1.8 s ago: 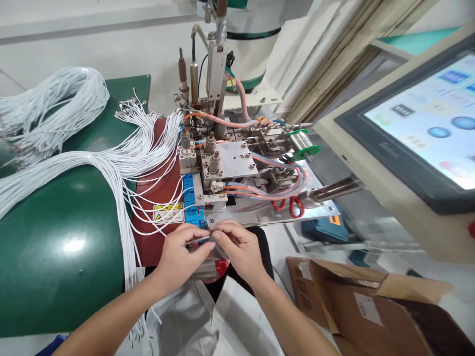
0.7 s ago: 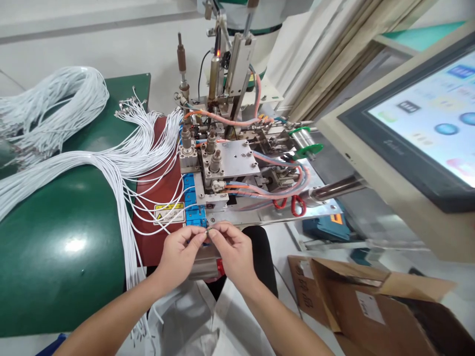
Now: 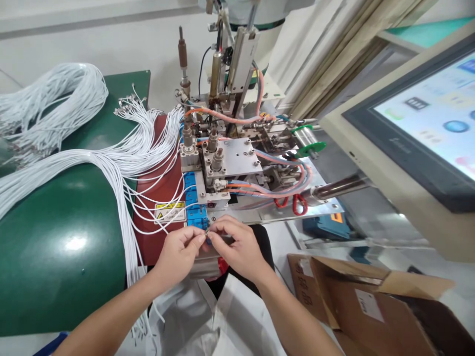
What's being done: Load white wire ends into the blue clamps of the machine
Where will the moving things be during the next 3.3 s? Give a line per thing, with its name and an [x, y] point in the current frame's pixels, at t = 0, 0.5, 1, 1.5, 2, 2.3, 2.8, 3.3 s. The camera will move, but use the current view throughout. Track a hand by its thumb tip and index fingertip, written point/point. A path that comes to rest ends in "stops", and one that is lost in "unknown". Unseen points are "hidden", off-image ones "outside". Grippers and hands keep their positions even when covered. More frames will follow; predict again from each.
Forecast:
white wire: [168, 232] [167, 233] [165, 234] [159, 241] [162, 236] [161, 237] [151, 236] [152, 235]
left hand: [204, 236]/[207, 247] [203, 232]/[205, 239] [202, 233]/[206, 236] [202, 242]/[208, 251] [203, 234]/[207, 230] [203, 231]/[205, 224] [187, 224]/[194, 226] [189, 224]/[195, 227]
right hand: [214, 233]/[210, 239] [211, 229]/[209, 232] [209, 230]/[207, 235] [212, 236]/[213, 245] [214, 228]/[211, 230] stops

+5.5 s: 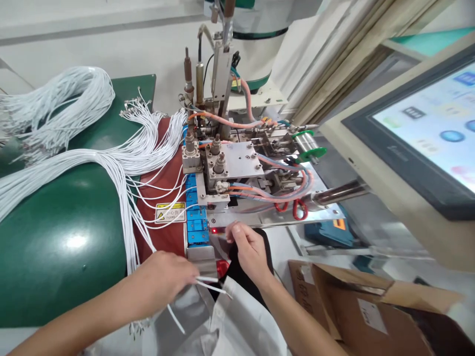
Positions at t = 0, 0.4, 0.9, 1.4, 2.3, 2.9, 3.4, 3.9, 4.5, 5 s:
white wire: [156, 251] [166, 246] [167, 248] [167, 244] [166, 242] [163, 248] [161, 246] [162, 248] [152, 246] [150, 246]
left hand: [193, 270]/[199, 279] [210, 247]/[216, 236] [210, 244]/[214, 243] [207, 239]/[215, 237] [208, 235]/[211, 236] [207, 242]/[214, 246] [205, 236]/[207, 232] [204, 235]/[209, 225] [188, 226]/[195, 228] [189, 227]/[196, 229]
right hand: [235, 225]/[228, 241] [225, 238]/[221, 242] [218, 238]/[218, 244] [222, 231]/[219, 235] [217, 230]/[217, 237] [217, 237]/[216, 243] [215, 231]/[213, 237] [214, 233]/[212, 237] [214, 225]/[212, 230] [211, 218]/[215, 231]

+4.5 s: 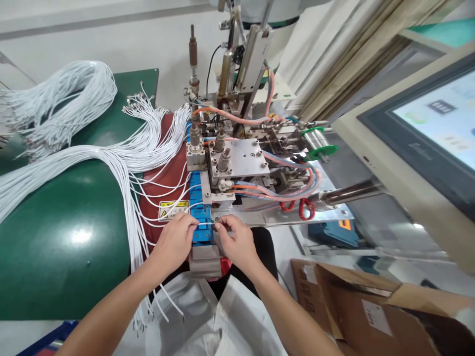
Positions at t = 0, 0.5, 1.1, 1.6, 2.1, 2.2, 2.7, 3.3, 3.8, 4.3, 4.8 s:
white wire: [156, 244] [154, 244] [154, 245] [156, 244] [157, 245] [157, 244] [156, 243] [156, 245] [152, 246] [172, 227] [172, 227]
white wire: hidden hidden hidden hidden hidden hidden hidden hidden hidden [155, 268] [172, 252]
left hand: [192, 225]/[199, 227] [193, 225]/[200, 227] [193, 226]/[199, 227] [189, 227]/[197, 226] [190, 228]/[195, 227] [189, 228]/[195, 226] [190, 229]/[198, 223] [189, 232]/[210, 224] [187, 237]/[201, 224] [181, 299]/[183, 312] [221, 247]/[224, 233]
right hand: [219, 224]/[217, 229] [216, 216]/[220, 230] [217, 216]/[222, 231] [217, 216]/[220, 231] [215, 216]/[221, 231] [217, 218]/[223, 232] [224, 218]/[222, 227] [216, 216]/[217, 229] [228, 213]/[224, 223] [244, 221]/[237, 234] [236, 233]/[228, 236]

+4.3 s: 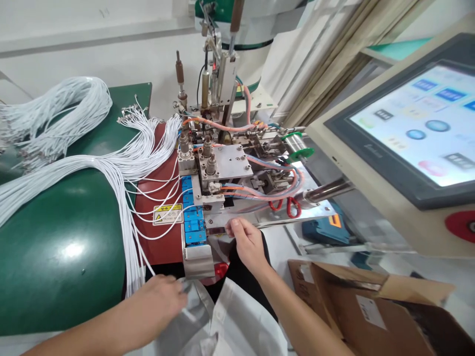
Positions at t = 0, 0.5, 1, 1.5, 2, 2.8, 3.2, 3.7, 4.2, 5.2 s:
white wire: [151, 271] [169, 253] [166, 250] [163, 247] [163, 244] [159, 251] [159, 251] [151, 252] [146, 249] [145, 250]
left hand: [177, 300]/[179, 313] [212, 245]/[215, 232] [210, 238]/[214, 236] [210, 235]/[213, 241] [210, 235]/[210, 238] [207, 237]/[204, 241] [206, 237]/[205, 242] [198, 233]/[204, 231] [186, 226]/[192, 229] [187, 229]/[191, 229]
right hand: [233, 220]/[228, 233] [225, 231]/[219, 234] [220, 228]/[216, 233] [216, 231]/[214, 236] [214, 234]/[213, 236] [211, 234]/[211, 239] [211, 232]/[210, 238] [214, 229]/[213, 236] [209, 225]/[211, 231] [213, 217]/[215, 230]

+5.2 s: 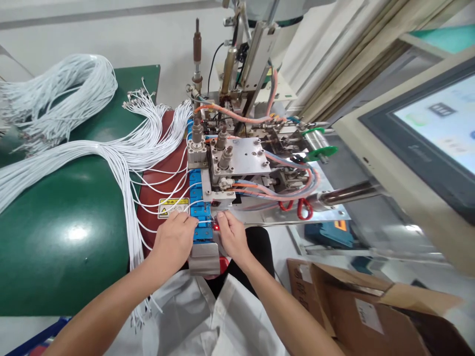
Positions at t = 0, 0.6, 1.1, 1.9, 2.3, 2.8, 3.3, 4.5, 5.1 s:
white wire: [151, 248] [175, 232] stops
white wire: hidden hidden [198, 287] [214, 240] [212, 236] [211, 230] [210, 228] [209, 229] [201, 222]
left hand: [193, 225]/[196, 225] [148, 302]/[154, 301] [189, 300]/[185, 284] [205, 245]/[214, 240] [213, 236]/[217, 234] [213, 232]/[213, 238] [211, 230]/[211, 233] [210, 232]/[209, 236] [192, 224]/[198, 226]
right hand: [220, 213]/[222, 228] [239, 220]/[233, 237] [240, 223]/[236, 241] [237, 237]/[226, 233] [225, 233]/[221, 234] [220, 230]/[217, 236] [218, 230]/[215, 234] [218, 229]/[216, 234] [216, 221]/[216, 228]

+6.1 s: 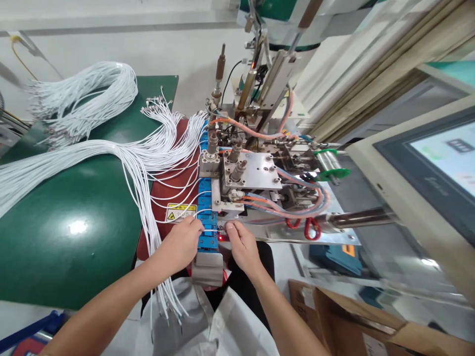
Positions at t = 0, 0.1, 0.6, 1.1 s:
white wire: [209, 230] [208, 231] [209, 230] [203, 211]
left hand: [196, 231]/[203, 234] [197, 231]/[204, 235] [196, 231]/[201, 235] [194, 222]/[202, 213]
right hand: [227, 225]/[225, 236] [226, 223]/[225, 236] [222, 223]/[224, 238] [250, 224]/[247, 238]

